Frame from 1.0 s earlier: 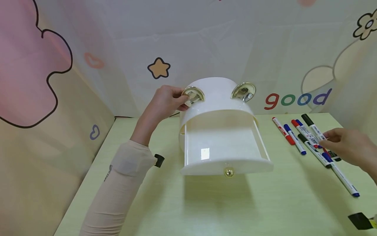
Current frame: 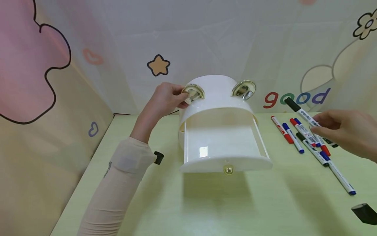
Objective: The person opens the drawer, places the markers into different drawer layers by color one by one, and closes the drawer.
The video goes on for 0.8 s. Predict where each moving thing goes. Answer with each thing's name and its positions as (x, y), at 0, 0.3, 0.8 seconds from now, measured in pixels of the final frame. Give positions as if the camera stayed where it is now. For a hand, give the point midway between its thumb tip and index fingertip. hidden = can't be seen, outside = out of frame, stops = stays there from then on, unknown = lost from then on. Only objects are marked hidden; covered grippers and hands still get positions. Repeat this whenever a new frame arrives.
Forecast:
black-capped whiteboard marker: (311, 122) (304, 119) hidden
right hand: (308, 127) (300, 126) unknown

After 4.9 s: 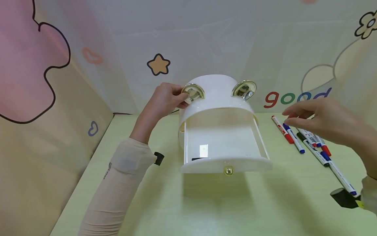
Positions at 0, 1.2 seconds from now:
right hand: (280, 121) (311, 125)

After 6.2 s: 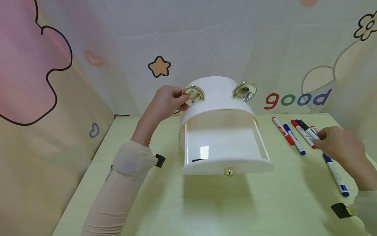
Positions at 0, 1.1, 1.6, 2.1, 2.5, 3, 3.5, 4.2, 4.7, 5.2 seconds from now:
black-capped whiteboard marker: hidden (305, 124) (291, 123) (272, 123) (259, 124) (239, 129) (227, 138) (225, 153) stops

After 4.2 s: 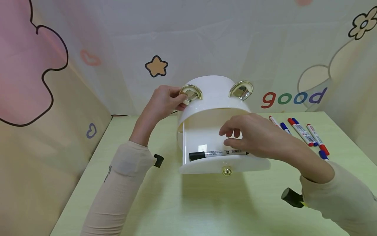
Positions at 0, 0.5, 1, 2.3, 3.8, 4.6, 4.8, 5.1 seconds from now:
white top drawer with gold knob: (224, 149) (224, 149) (224, 149) (224, 149) (224, 149) (224, 145) (225, 143) (224, 142)
right hand: (222, 139) (232, 134) (247, 135) (236, 170) (222, 170) (223, 164) (223, 162) (222, 160)

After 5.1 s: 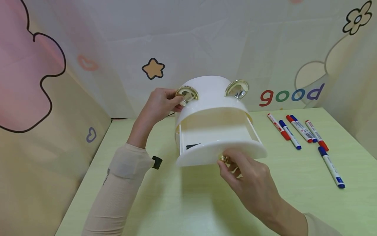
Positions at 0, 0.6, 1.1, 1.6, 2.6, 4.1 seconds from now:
white top drawer with gold knob: (221, 141) (220, 138) (219, 135) (218, 132) (215, 127) (214, 119)
right hand: (219, 159) (219, 156) (219, 151) (217, 146) (216, 138) (213, 128)

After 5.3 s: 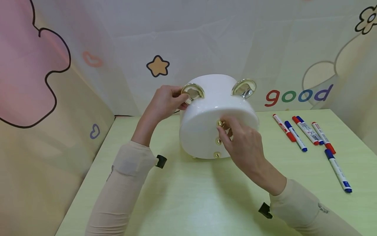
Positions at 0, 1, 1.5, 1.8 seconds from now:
right hand: (219, 126) (220, 138) (218, 141) (219, 141)

